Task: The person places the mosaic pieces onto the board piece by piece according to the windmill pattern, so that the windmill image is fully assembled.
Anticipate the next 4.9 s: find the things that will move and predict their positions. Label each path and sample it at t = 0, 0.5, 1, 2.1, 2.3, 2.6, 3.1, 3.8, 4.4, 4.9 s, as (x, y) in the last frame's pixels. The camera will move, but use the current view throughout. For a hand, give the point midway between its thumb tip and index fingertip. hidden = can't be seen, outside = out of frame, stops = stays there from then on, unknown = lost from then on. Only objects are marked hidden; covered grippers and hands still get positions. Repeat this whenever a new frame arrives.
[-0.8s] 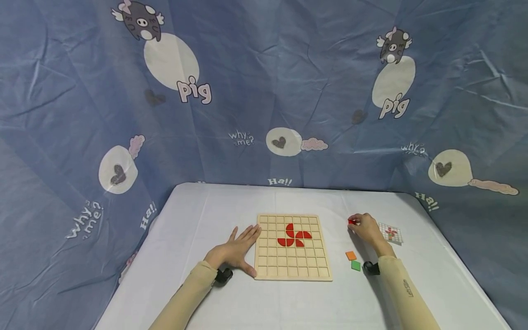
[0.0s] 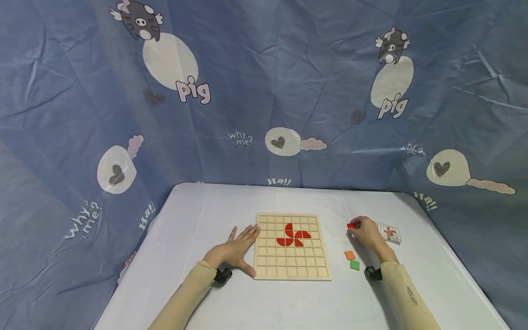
red quarter-circle mosaic piece: (351, 225) (343, 226) (320, 235) (301, 251) stops
right hand: (344, 227) (336, 227) (313, 235) (293, 252) (293, 252) (293, 252) (294, 250) (294, 250) (300, 249) (333, 243)

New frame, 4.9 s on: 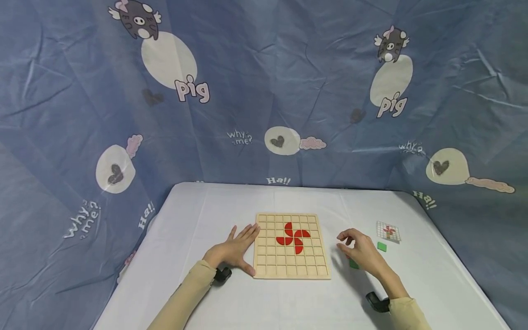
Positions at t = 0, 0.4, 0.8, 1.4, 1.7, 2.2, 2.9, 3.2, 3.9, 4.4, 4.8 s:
green square mosaic piece: (382, 247) (382, 247) (382, 247) (382, 247) (383, 247) (379, 245) (329, 236) (308, 240) (290, 251) stops
right hand: (332, 242) (365, 240) (376, 243) (377, 248) (378, 249) (374, 248) (324, 238) (304, 242) (285, 252) stops

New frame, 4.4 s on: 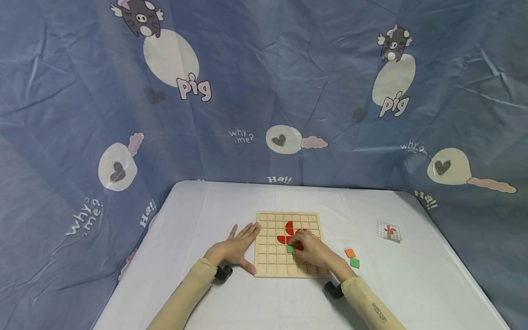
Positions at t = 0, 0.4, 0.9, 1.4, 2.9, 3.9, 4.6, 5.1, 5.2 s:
orange square mosaic piece: (350, 253) (350, 253) (350, 253) hidden (350, 253) (314, 253) (292, 259) stops
right hand: (285, 249) (285, 249) (293, 248) (327, 243) (346, 255) (310, 254) (287, 259) stops

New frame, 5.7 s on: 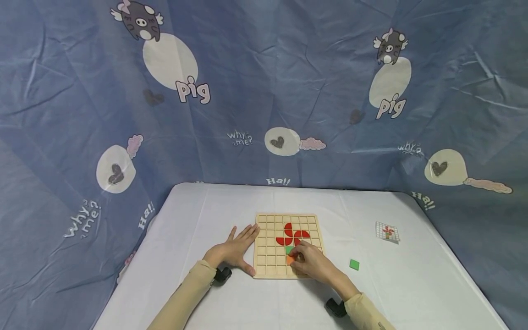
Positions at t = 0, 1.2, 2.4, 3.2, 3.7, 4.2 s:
green square mosaic piece: (354, 265) (354, 265) (354, 265) (350, 263) (318, 258) (294, 265)
right hand: (284, 260) (339, 261) (350, 267) (345, 265) (314, 260) (290, 266)

